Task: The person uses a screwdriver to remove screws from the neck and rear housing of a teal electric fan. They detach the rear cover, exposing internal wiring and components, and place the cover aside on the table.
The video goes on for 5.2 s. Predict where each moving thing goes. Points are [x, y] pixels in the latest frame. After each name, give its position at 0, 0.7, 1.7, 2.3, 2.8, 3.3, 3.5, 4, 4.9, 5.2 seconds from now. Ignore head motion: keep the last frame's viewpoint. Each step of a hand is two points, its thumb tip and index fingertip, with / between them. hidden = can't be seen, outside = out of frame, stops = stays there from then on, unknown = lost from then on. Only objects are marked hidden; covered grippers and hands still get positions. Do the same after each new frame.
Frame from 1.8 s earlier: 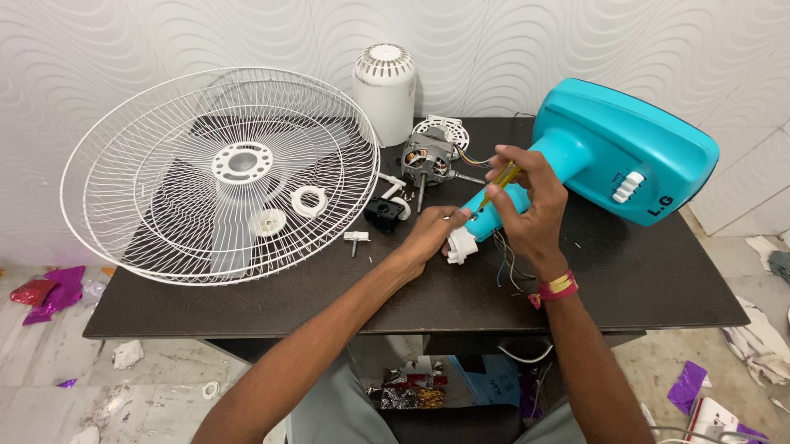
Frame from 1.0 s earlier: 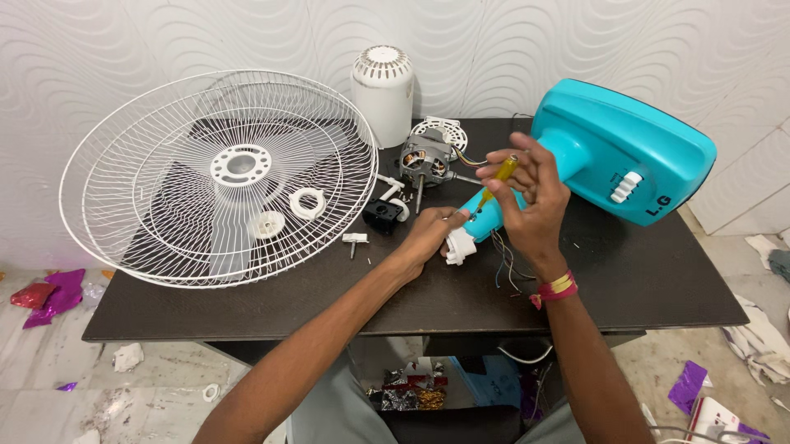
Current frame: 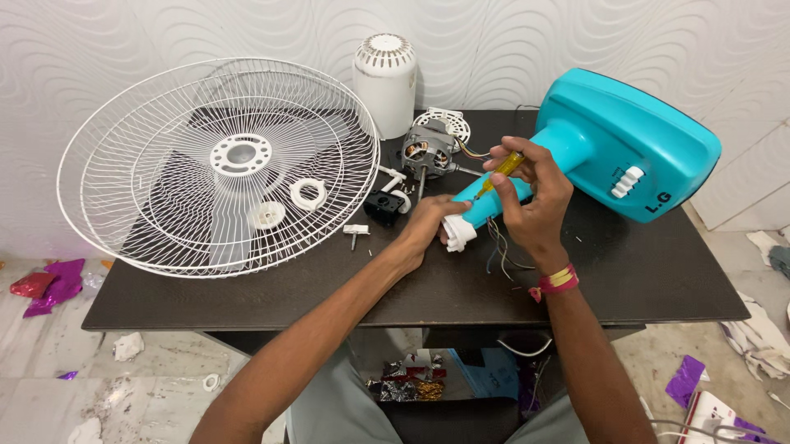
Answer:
yellow screwdriver: [497, 174] [513, 193] hidden [524, 202] [529, 208] [528, 212] [524, 221] [513, 226] [534, 208] [532, 211]
white plastic neck joint: [458, 232] [451, 202] [449, 211] [452, 216] [463, 240] [465, 240] [462, 238] [466, 240] [461, 220] [464, 220]
long metal bolt: [470, 202] [470, 202] [470, 202] [470, 202] [470, 202] [470, 202] [470, 202] [498, 213] [529, 199] [521, 202]
left hand: [467, 206]/[470, 215] [467, 225]/[451, 171] [463, 227]/[450, 176] [470, 231]/[449, 193] [466, 211]/[471, 218] [469, 206]/[480, 211] [466, 206]/[476, 211] [467, 207]/[476, 215] [473, 216]/[460, 185] [486, 228]/[478, 174]
right hand: [494, 171]/[507, 142] [506, 186]/[493, 181] [471, 251]/[475, 242] [497, 192]/[503, 186] [502, 195]/[506, 189] [505, 194]/[501, 186] [489, 217]/[495, 199] [481, 219]/[481, 206] [509, 188]/[514, 183] [506, 193]/[507, 185]

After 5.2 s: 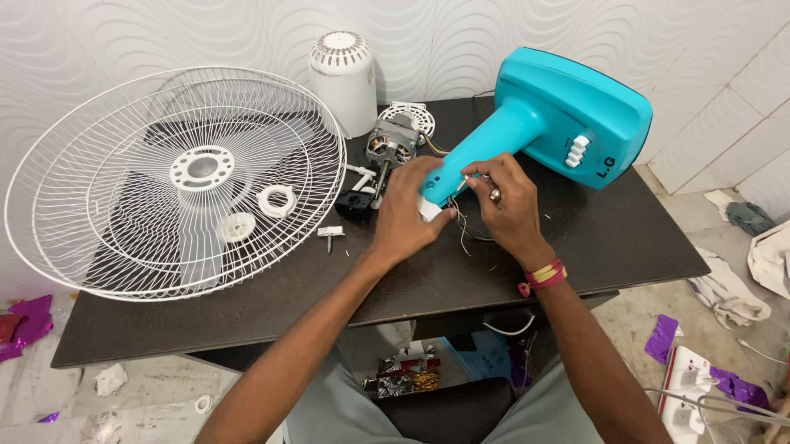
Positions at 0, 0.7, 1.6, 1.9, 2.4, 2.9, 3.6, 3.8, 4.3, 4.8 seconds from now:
yellow screwdriver: [494, 194] [500, 202] [495, 206] [492, 206] [500, 210] [498, 209] [498, 211] hidden hidden hidden
long metal bolt: [463, 184] hidden [445, 195] stops
left hand: [453, 215]/[438, 163] [453, 201]/[450, 187] [447, 200]/[441, 186] [447, 207]/[446, 199] [446, 201]/[445, 195] [444, 201]/[444, 195] [444, 202]/[444, 196] [444, 204]/[446, 198] [442, 204]/[443, 186] [448, 203]/[446, 186]
right hand: [467, 179]/[467, 171] [470, 183]/[463, 165] [457, 196]/[459, 183] [457, 197]/[463, 196] [458, 192]/[461, 201] [462, 207]/[470, 190] [476, 196]/[469, 193] [480, 194]/[461, 194] [488, 189]/[466, 199] [487, 192]/[471, 216]

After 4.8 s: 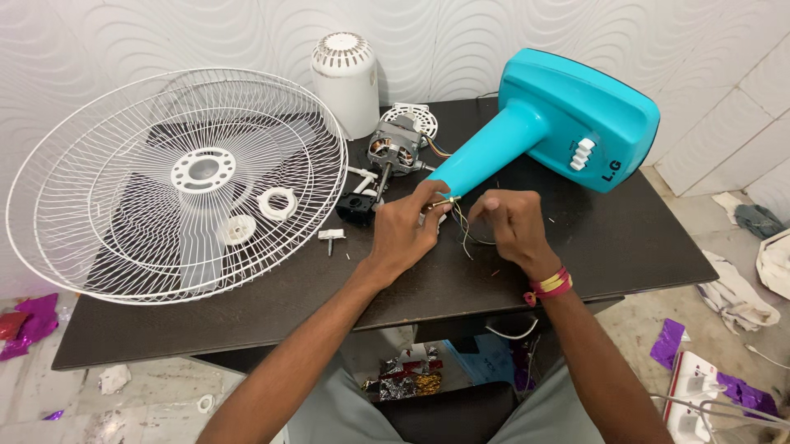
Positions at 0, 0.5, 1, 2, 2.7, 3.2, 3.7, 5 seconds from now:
teal fan base with neck: [553, 126] [553, 126] [553, 126] [552, 123] [563, 120] [556, 125] [548, 128] [620, 148]
white plastic neck joint: [431, 220] [431, 220] [431, 220] [427, 217] [415, 206] [412, 206] hidden hidden
long metal bolt: [444, 202] [387, 208] [371, 218] [342, 235] stops
left hand: [448, 205]/[445, 188] [379, 217]/[379, 206] [343, 253]/[351, 232] [437, 236]/[418, 179] [415, 228]/[409, 183] [410, 223]/[406, 193] [441, 233]/[425, 192] [447, 231]/[433, 199]
right hand: [487, 195]/[471, 218] [460, 206]/[463, 220] [451, 208]/[461, 217] [459, 203]/[463, 156] [475, 198]/[481, 149] [470, 209]/[472, 162] [459, 218]/[461, 172] [644, 202]/[684, 213]

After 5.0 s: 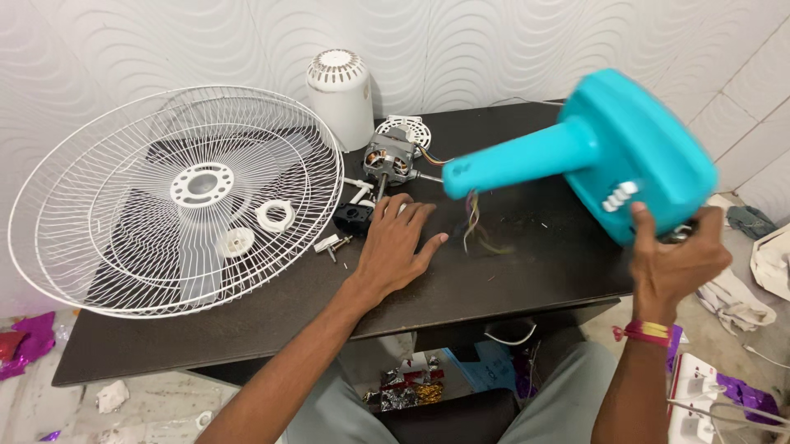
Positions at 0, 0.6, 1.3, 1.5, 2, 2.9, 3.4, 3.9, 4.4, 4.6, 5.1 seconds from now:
teal fan base with neck: [611, 157] [629, 185] [508, 163] [506, 163] [489, 166] [496, 159] stops
yellow screwdriver: hidden hidden [472, 220] [479, 218] [505, 243] [484, 250] [485, 257] [480, 257] [470, 242] [480, 250] [479, 250]
left hand: [444, 240]/[430, 208] [458, 265]/[456, 214] [453, 244]/[446, 192] [451, 232]/[439, 182] [419, 206]/[409, 152] [443, 215]/[431, 192] [446, 214]/[436, 208] stops
right hand: [637, 208]/[676, 219] [593, 219]/[615, 222] [435, 200]/[461, 211] [452, 208]/[466, 203] [519, 188]/[508, 195] [498, 248]/[499, 248] [479, 254]/[479, 245] [477, 254]/[479, 246] [478, 251]/[472, 235] [473, 249]/[487, 234] [468, 253]/[481, 231]

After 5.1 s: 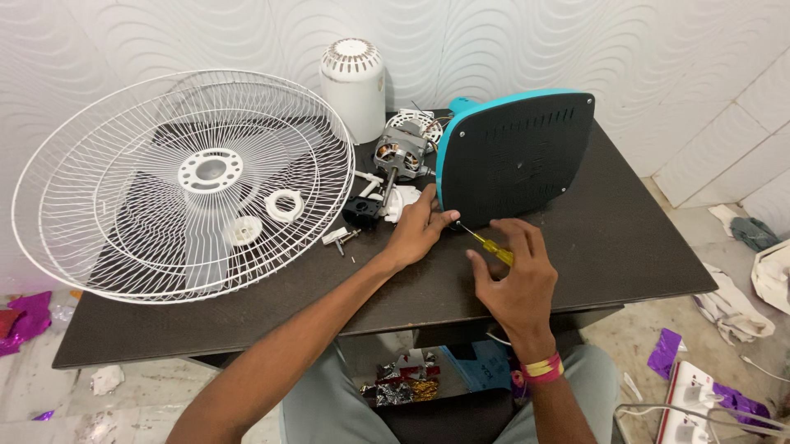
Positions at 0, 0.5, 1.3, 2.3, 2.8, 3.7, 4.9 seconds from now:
yellow screwdriver: [491, 248] [490, 252] [492, 258] [500, 227] [476, 231] [488, 237] [468, 243]
left hand: [457, 213]/[444, 203] [457, 213]/[445, 203] [458, 213]/[443, 209] [454, 212]/[449, 198] [452, 206]/[446, 206] [451, 213]/[437, 184] [379, 226]/[377, 224]
right hand: [479, 251]/[494, 229] [487, 252]/[491, 251] [486, 259]/[491, 248] [485, 226]/[491, 224] [464, 226]/[469, 223] [460, 227]/[468, 218] [448, 241]/[457, 232]

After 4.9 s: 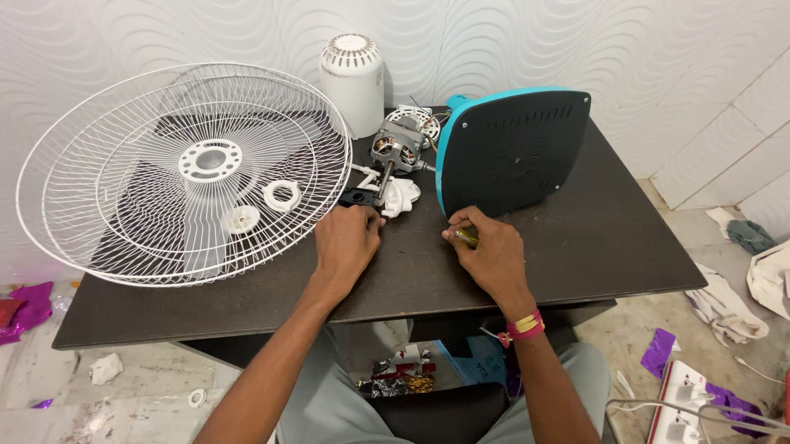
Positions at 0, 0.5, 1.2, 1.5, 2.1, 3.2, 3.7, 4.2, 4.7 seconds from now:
yellow screwdriver: [467, 236] [492, 224] [521, 219] [523, 217] [509, 167] [509, 156] [500, 157] [495, 156] [501, 147]
left hand: [379, 219]/[376, 217] [388, 216]/[388, 206] [457, 154]/[435, 122] [455, 150]/[447, 120] [455, 153]/[444, 105] stops
right hand: [446, 234]/[455, 224] [473, 217]/[476, 213] [539, 216]/[532, 209] [522, 211]/[532, 209] [515, 164]/[522, 162] [507, 147]/[520, 150] [494, 155]/[504, 150] [475, 154]/[503, 145] [490, 154]/[509, 134]

